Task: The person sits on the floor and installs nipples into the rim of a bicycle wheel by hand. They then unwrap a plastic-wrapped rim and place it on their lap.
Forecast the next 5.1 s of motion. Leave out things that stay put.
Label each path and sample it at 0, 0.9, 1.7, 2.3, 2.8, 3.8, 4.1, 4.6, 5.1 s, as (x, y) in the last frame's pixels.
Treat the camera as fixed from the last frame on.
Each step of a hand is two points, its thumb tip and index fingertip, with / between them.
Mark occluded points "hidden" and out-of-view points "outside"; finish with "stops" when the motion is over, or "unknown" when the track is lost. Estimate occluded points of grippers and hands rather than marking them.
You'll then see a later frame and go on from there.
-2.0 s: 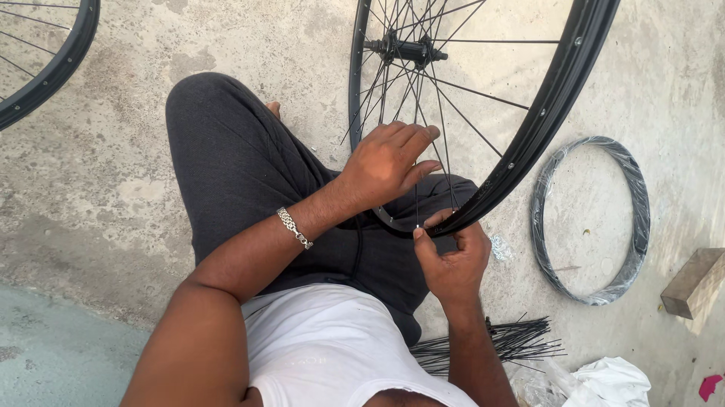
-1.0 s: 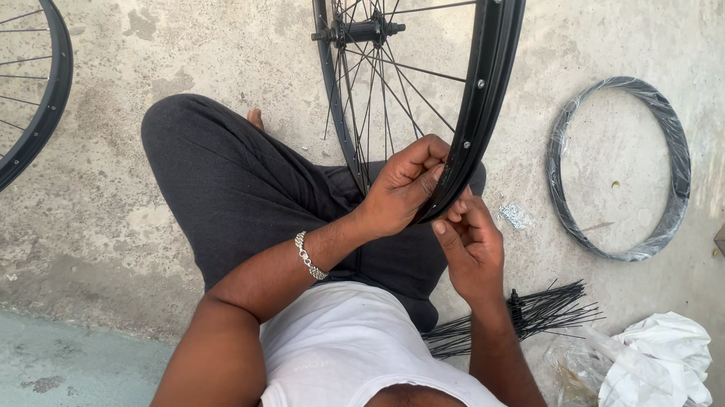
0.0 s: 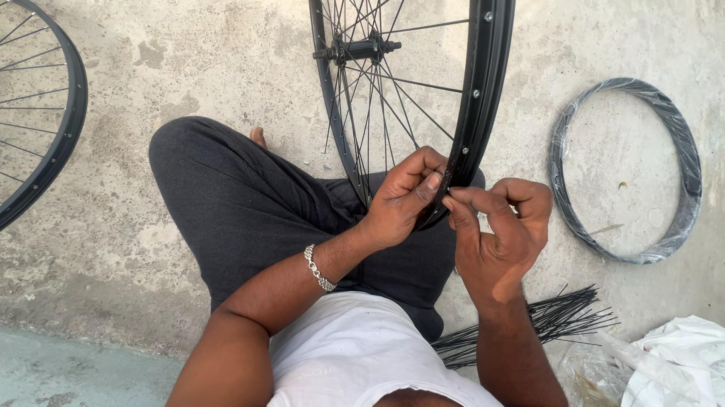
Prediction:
black spoked bicycle wheel: (360, 50) (349, 57) (349, 59) (351, 56) (351, 58) (354, 56) (353, 58) (353, 60) (344, 57)
left hand: (435, 178)/(446, 184) (446, 182)/(465, 179) (459, 183)/(493, 186) (454, 175)/(482, 180) (458, 182)/(480, 186) (456, 178)/(474, 190) (454, 179)/(478, 185) (455, 180)/(481, 190) (452, 178)/(463, 199)
right hand: (445, 198)/(458, 191) (457, 199)/(468, 201) (470, 199)/(477, 195) (464, 199)/(479, 194) (462, 195)/(478, 195) (462, 200)/(479, 195) (463, 199)/(479, 198) (458, 204)/(476, 198) (468, 197)/(485, 200)

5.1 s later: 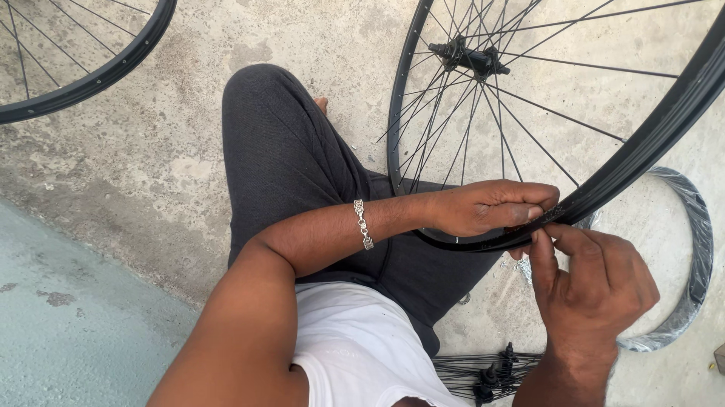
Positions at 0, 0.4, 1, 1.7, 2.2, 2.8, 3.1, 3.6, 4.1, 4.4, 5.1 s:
black spoked bicycle wheel: (469, 58) (473, 60) (484, 51) (498, 50) (482, 44) (500, 60) (562, 85) (567, 79) (572, 63) (571, 76) (518, 74)
left hand: (536, 209)/(534, 232) (540, 212)/(554, 224) (475, 139)/(474, 112) (454, 162)/(434, 167) (484, 161)/(485, 160) (507, 204)/(514, 212) (509, 189)/(509, 196) (509, 187)/(511, 196) (494, 161)/(502, 172) (476, 154)/(485, 172) (405, 156)/(414, 156)
right hand: (540, 232)/(558, 240) (444, 254)/(498, 234) (435, 223)/(450, 221) (447, 214)/(460, 213) (451, 217)/(463, 216) (453, 238)/(480, 220) (491, 268)/(492, 268) (495, 268)/(493, 263) (491, 262)/(493, 263) (499, 262)/(499, 264) (511, 265)/(511, 260)

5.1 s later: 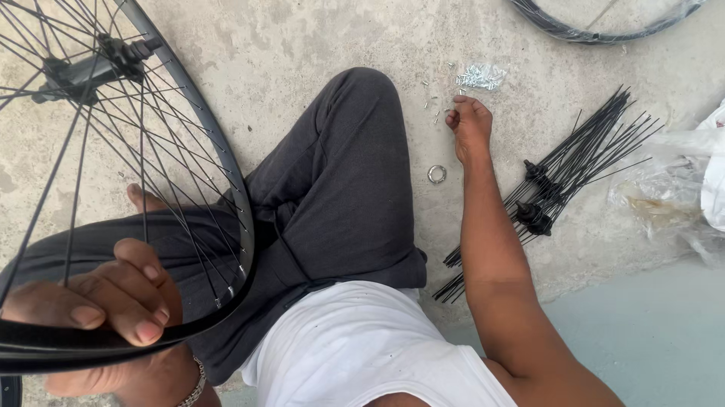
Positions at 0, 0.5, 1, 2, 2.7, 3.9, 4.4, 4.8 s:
black spoked bicycle wheel: (93, 70) (119, 63) outside outside outside outside outside outside
small silver spoke nipple: hidden hidden (466, 113) (182, 323) (104, 344) (89, 344) (87, 351) (80, 358)
left hand: (65, 342)/(90, 314) (82, 325)/(117, 297) (67, 307)/(123, 278) (96, 303)/(146, 300) (76, 325)/(131, 311) (158, 259)/(204, 237) (141, 275)/(190, 261) (134, 283)/(187, 266)
right hand: (458, 106)/(455, 100) (447, 123)/(452, 122) (474, 100)/(468, 105) (185, 335)/(188, 318) (117, 346)/(99, 348) (105, 350)/(92, 347) (98, 356)/(91, 351) (96, 361)/(77, 359)

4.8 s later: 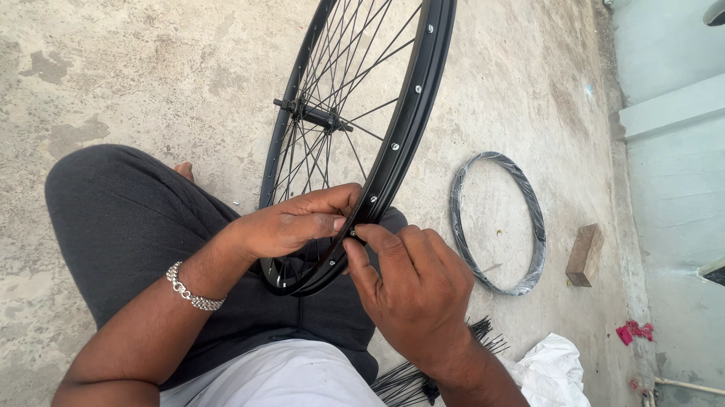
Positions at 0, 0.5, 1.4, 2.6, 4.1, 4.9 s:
black spoked bicycle wheel: (315, 115) (316, 116) (299, 105) (285, 123) (298, 120) (302, 113)
left hand: (348, 220)/(361, 232) (347, 216)/(369, 227) (349, 179)/(367, 209) (344, 208)/(347, 188) (365, 226)/(371, 232) (358, 221)/(369, 232)
right hand: (349, 241)/(366, 231) (351, 248)/(368, 238) (342, 307)/(334, 301) (394, 265)/(380, 268) (389, 269)/(382, 270) (393, 271)/(396, 258)

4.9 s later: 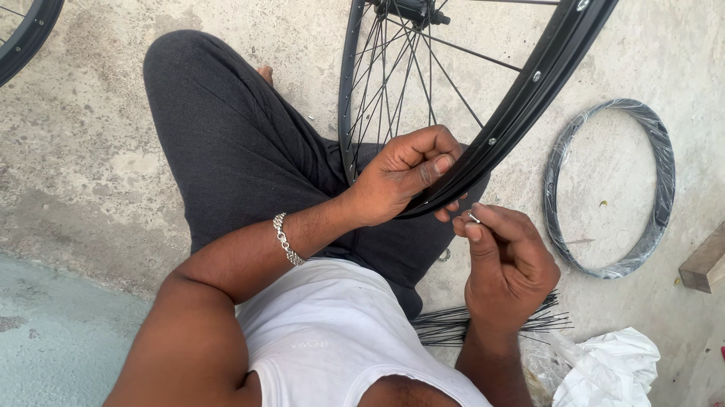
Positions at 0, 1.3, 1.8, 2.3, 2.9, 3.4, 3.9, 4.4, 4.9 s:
black spoked bicycle wheel: (408, 9) (395, 14) (382, 12) (386, 18) (393, 27) (393, 31) (386, 33) (403, 27) (413, 29)
small silver spoke nipple: (473, 218) (449, 194) (451, 194) (457, 193) (467, 189) (467, 186) (467, 189) (458, 198) (469, 190)
left hand: (446, 157)/(455, 173) (438, 177)/(452, 190) (445, 181)/(458, 193) (442, 182)/(460, 194) (452, 173)/(501, 151) (464, 163)/(501, 151) (461, 176)/(492, 174) (460, 172)/(477, 179) (464, 171)/(486, 175)
right hand: (474, 222)/(481, 209) (447, 196)/(464, 193) (455, 194)/(466, 194) (451, 194)/(473, 201) (471, 208)/(483, 208) (474, 208)/(489, 210) (473, 204)/(488, 201) (469, 198)/(479, 204) (473, 201)/(490, 198)

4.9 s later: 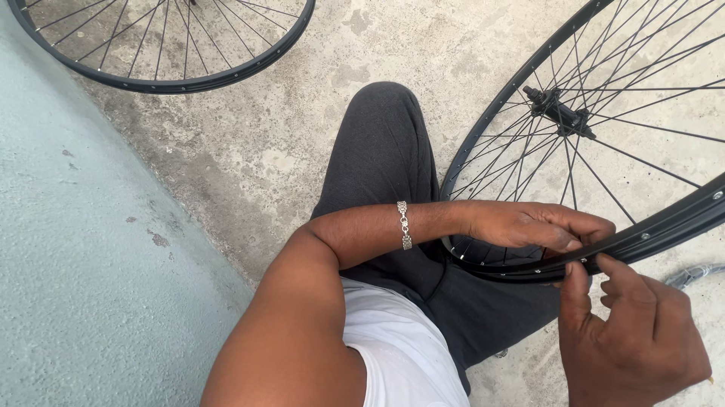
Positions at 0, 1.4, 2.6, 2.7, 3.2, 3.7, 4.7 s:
black spoked bicycle wheel: (560, 113) (588, 118) (584, 122) (591, 121) (607, 112) (610, 123) (619, 125)
small silver spoke nipple: (583, 260) hidden (567, 258) (532, 252) hidden hidden hidden
left hand: (575, 247)/(596, 260) (526, 232)/(545, 247) (538, 232)/(546, 252) (539, 230)/(544, 249) (548, 221)/(543, 248) (547, 229)/(539, 254) (578, 241)/(588, 240)
right hand: (585, 271)/(605, 275) (564, 256)/(584, 254) (555, 264)/(606, 260) (559, 271)/(623, 262) (449, 296)/(473, 278) (445, 290)/(462, 276) (457, 293)/(472, 281)

